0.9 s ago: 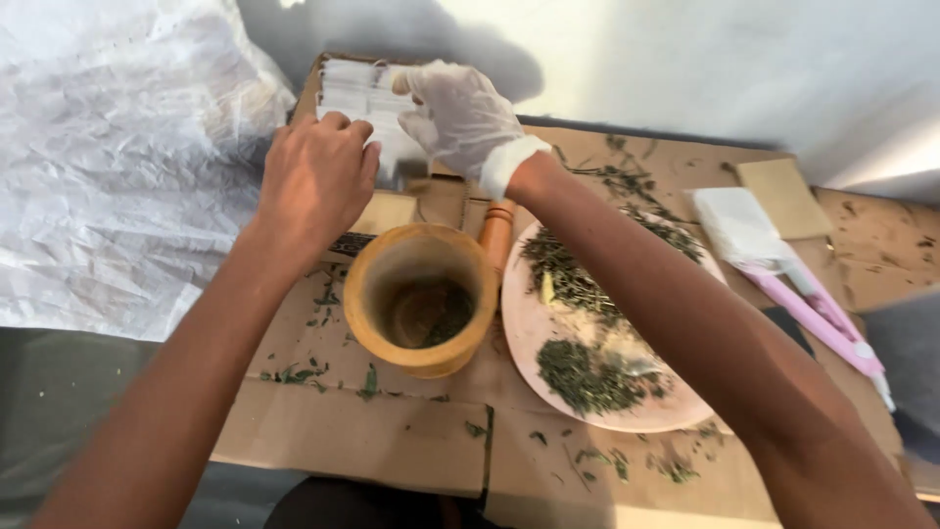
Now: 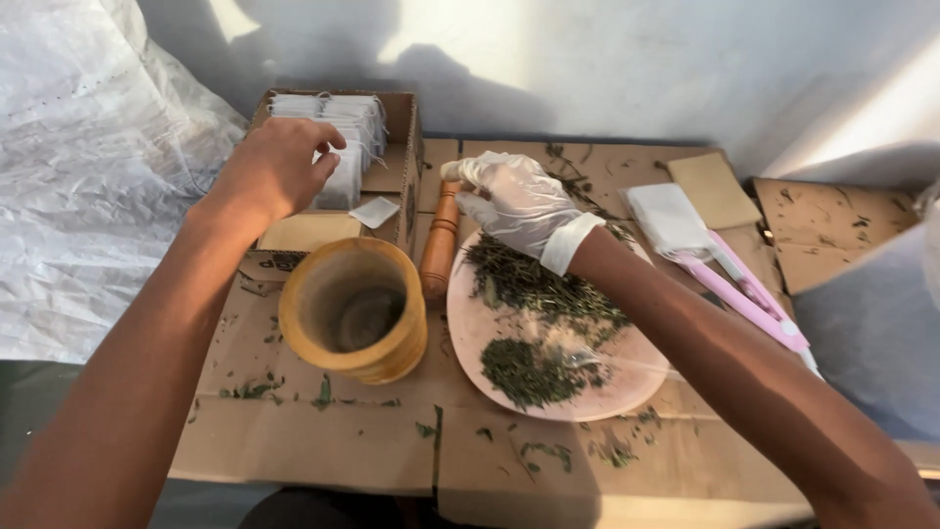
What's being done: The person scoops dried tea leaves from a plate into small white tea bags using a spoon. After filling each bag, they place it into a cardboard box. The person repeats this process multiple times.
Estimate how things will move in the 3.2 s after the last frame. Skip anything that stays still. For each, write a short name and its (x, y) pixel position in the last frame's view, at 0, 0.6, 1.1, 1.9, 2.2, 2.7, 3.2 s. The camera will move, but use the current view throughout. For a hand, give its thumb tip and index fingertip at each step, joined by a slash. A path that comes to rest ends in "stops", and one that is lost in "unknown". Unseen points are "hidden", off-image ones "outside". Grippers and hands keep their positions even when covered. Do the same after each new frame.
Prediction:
small white tea bag: (374, 212) (425, 231) (401, 171) (367, 190) hidden hidden hidden
left hand: (333, 157)/(342, 151) (413, 219)/(411, 215) (382, 200)/(399, 185) (297, 191)/(316, 202) (325, 193)/(331, 202) (331, 193)/(333, 196) (333, 191)/(340, 205)
right hand: (454, 195)/(453, 183) (420, 230)/(446, 205) (420, 165)/(427, 171) (358, 158)/(340, 165) (341, 167)/(347, 161) (349, 163)/(353, 159) (363, 164)/(363, 165)

